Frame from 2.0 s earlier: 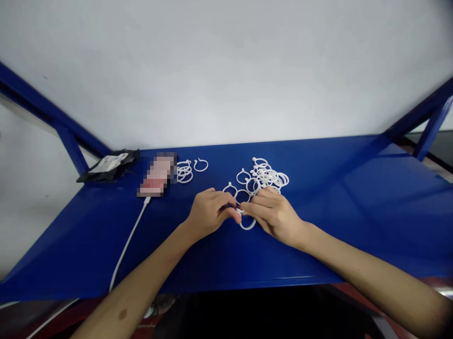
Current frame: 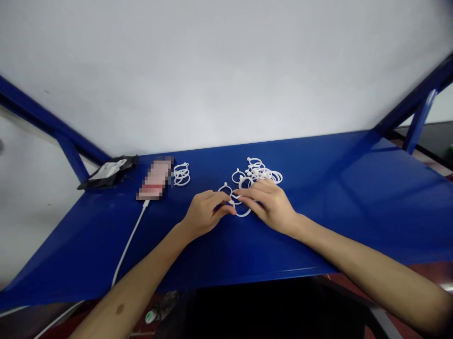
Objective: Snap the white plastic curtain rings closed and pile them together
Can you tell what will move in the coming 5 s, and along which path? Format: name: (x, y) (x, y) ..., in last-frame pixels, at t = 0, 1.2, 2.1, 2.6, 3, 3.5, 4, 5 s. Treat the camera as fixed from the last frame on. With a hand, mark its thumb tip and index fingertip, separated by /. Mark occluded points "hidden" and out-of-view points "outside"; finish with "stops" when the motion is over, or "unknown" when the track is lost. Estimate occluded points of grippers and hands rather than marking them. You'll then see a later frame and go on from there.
white plastic curtain ring: (242, 207) (240, 212) (250, 187) hidden hidden hidden hidden hidden
white plastic curtain ring: (181, 169) (181, 169) (181, 168) (193, 168) (231, 197) (240, 210) (242, 211) (238, 198)
left hand: (236, 210)/(230, 203) (230, 201)/(232, 202) (183, 173)/(186, 168) (201, 175)/(198, 176) (238, 208)/(232, 210) (235, 207)/(232, 199) (236, 207)/(235, 201) (197, 174)/(194, 169)
right hand: (241, 199)/(235, 194) (237, 204)/(233, 202) (251, 181)/(244, 178) (250, 182)/(242, 173) (237, 201)/(237, 199) (240, 201)/(236, 200) (239, 200)/(236, 201) (246, 189)/(245, 191)

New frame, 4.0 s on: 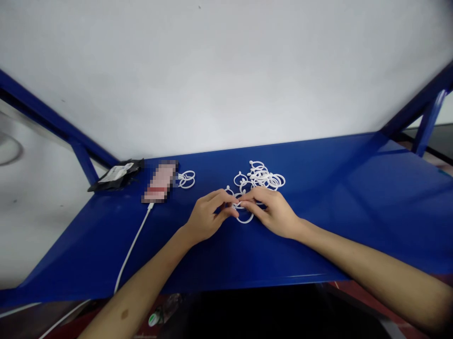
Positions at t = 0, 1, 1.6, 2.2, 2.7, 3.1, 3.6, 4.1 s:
white plastic curtain ring: (244, 214) (241, 201) (241, 201) (241, 201) hidden hidden hidden hidden
white plastic curtain ring: (188, 175) (192, 178) (190, 175) (226, 179) (240, 195) (245, 203) (245, 213) (246, 214)
left hand: (239, 210)/(237, 204) (201, 177)/(198, 172) (193, 179)/(192, 181) (221, 191)/(224, 190) (237, 207)/(240, 203) (236, 204)/(233, 199) (239, 211)/(235, 202) (241, 214)/(234, 205)
right hand: (242, 203)/(238, 204) (248, 192)/(248, 194) (251, 189)/(249, 190) (249, 190)/(245, 190) (251, 191)/(246, 190) (248, 195)/(243, 194) (244, 204)/(239, 204) (244, 208)/(238, 205)

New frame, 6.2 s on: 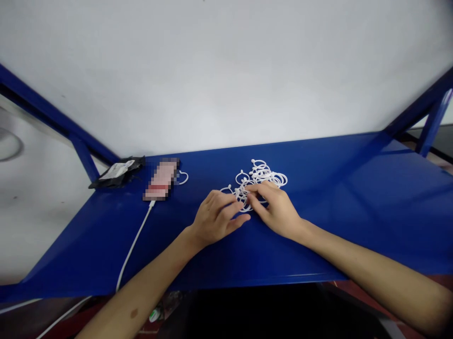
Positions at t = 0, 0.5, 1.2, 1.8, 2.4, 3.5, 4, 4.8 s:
white plastic curtain ring: (244, 201) (246, 212) (248, 203) (248, 203) hidden hidden hidden hidden
white plastic curtain ring: (181, 177) (181, 177) (197, 176) (208, 175) (247, 203) stops
left hand: (247, 215)/(243, 206) (243, 210)/(236, 203) (195, 178)/(189, 177) (213, 182)/(213, 185) (241, 205)/(235, 201) (235, 190)/(232, 191) (223, 181)/(223, 180) (218, 187)/(221, 186)
right hand: (248, 195)/(243, 192) (246, 204)/(239, 205) (259, 179)/(255, 176) (253, 187)/(248, 179) (248, 195)/(244, 193) (253, 184)/(247, 181) (268, 166)/(262, 167) (281, 167)/(274, 166)

